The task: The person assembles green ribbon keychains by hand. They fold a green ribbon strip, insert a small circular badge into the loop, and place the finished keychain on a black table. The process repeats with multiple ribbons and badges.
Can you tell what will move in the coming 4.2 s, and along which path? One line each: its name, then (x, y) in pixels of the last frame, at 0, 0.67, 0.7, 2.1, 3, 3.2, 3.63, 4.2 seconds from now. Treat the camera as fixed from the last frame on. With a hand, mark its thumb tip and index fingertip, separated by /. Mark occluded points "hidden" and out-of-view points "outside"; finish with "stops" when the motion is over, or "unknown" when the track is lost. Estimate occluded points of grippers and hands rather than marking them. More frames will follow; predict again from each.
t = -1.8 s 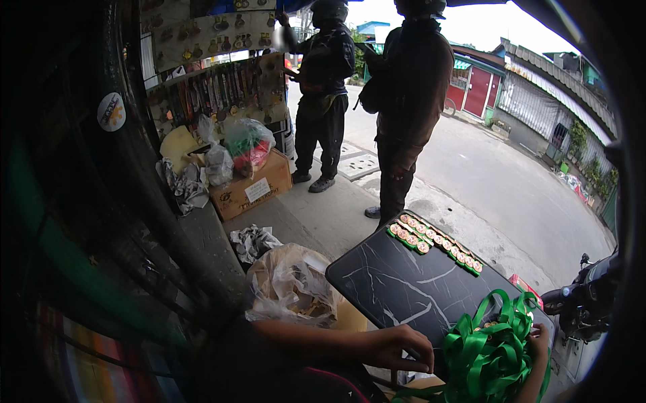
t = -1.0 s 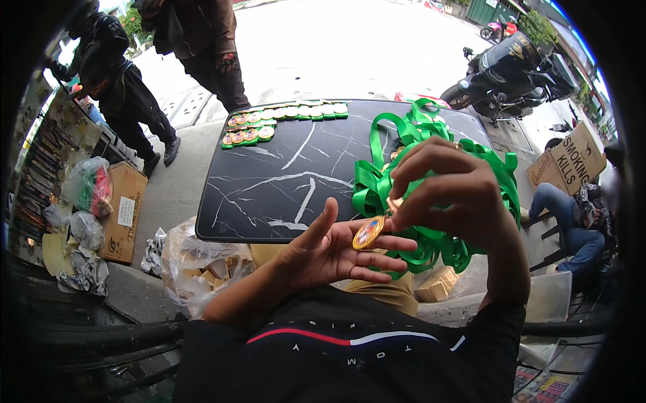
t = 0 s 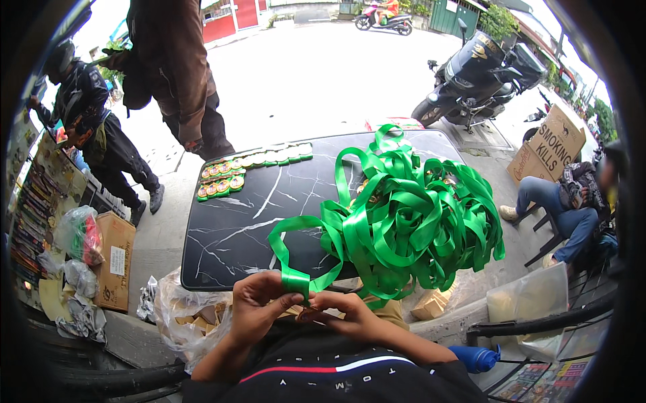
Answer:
gold medal with green ribbon: (296, 274) (297, 264) (296, 268) (265, 277) (324, 290) (314, 285) (300, 281) (295, 280)
left hand: (295, 295)/(294, 286) (279, 269)/(275, 247) (282, 269)/(277, 248) (265, 290)/(273, 279) (300, 314)/(295, 305) (276, 271)/(283, 271) (275, 277)/(271, 256) (273, 264)/(268, 251)
right hand: (315, 322)/(301, 294) (311, 307)/(303, 307) (310, 307)/(301, 307) (308, 294)/(296, 295) (343, 286)/(335, 287) (333, 303)/(328, 307) (326, 307)/(322, 307) (321, 312)/(320, 310)

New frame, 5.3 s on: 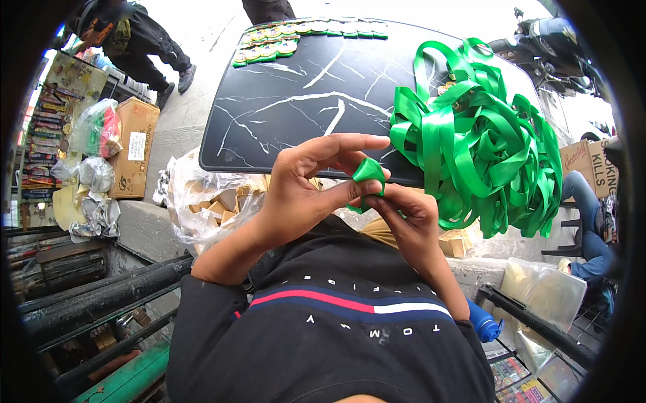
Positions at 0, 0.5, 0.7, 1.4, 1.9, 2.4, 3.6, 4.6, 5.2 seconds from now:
gold medal with green ribbon: (368, 177) (366, 180) (369, 170) (312, 250) (291, 201) (354, 144) (339, 117) (370, 197) (366, 125)
left hand: (373, 189)/(382, 144) (359, 159)/(356, 112) (305, 176)/(337, 204) (188, 187)/(200, 169) (195, 100)/(210, 89) (353, 115)/(374, 106) (332, 79)/(351, 59) (398, 121)/(416, 130) (359, 76)/(391, 57)
right hand: (371, 203)/(362, 189) (368, 187)/(356, 175) (370, 178)/(356, 167) (485, 334)/(476, 346) (433, 324)/(404, 326) (365, 143)/(385, 75) (332, 185)/(357, 154) (362, 258)/(343, 282) (377, 191)/(419, 124)

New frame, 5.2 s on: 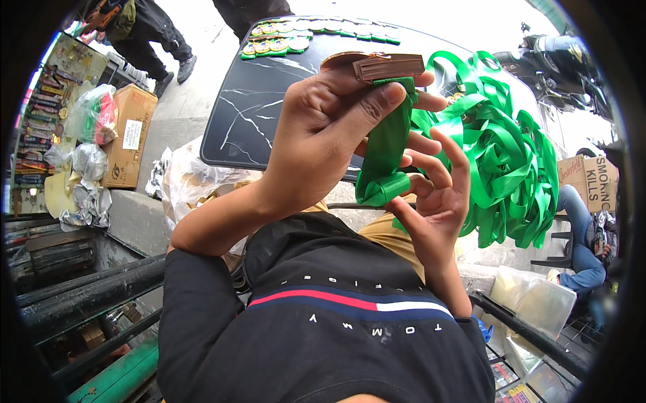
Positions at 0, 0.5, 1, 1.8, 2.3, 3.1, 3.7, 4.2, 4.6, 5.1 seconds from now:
gold medal with green ribbon: (387, 131) (387, 112) (366, 127) (365, 165) (367, 168) (364, 201) (331, 197) (356, 213) (362, 183) (349, 148)
left hand: (394, 84)/(421, 68) (412, 172)/(407, 70) (386, 131)/(364, 83) (378, 159)/(381, 130) (379, 146)/(395, 134) (357, 218)/(388, 195) (331, 197)/(352, 139) (344, 205)/(366, 152) (356, 207)/(365, 165) (337, 157)/(346, 144)
right hand: (388, 197)/(433, 133) (386, 187)/(428, 121) (379, 198)/(367, 188) (382, 215)/(374, 198) (377, 211)/(395, 179) (402, 153)/(345, 178) (353, 214)/(337, 185) (374, 207)/(369, 185) (377, 169)/(381, 159) (365, 150)/(364, 133)

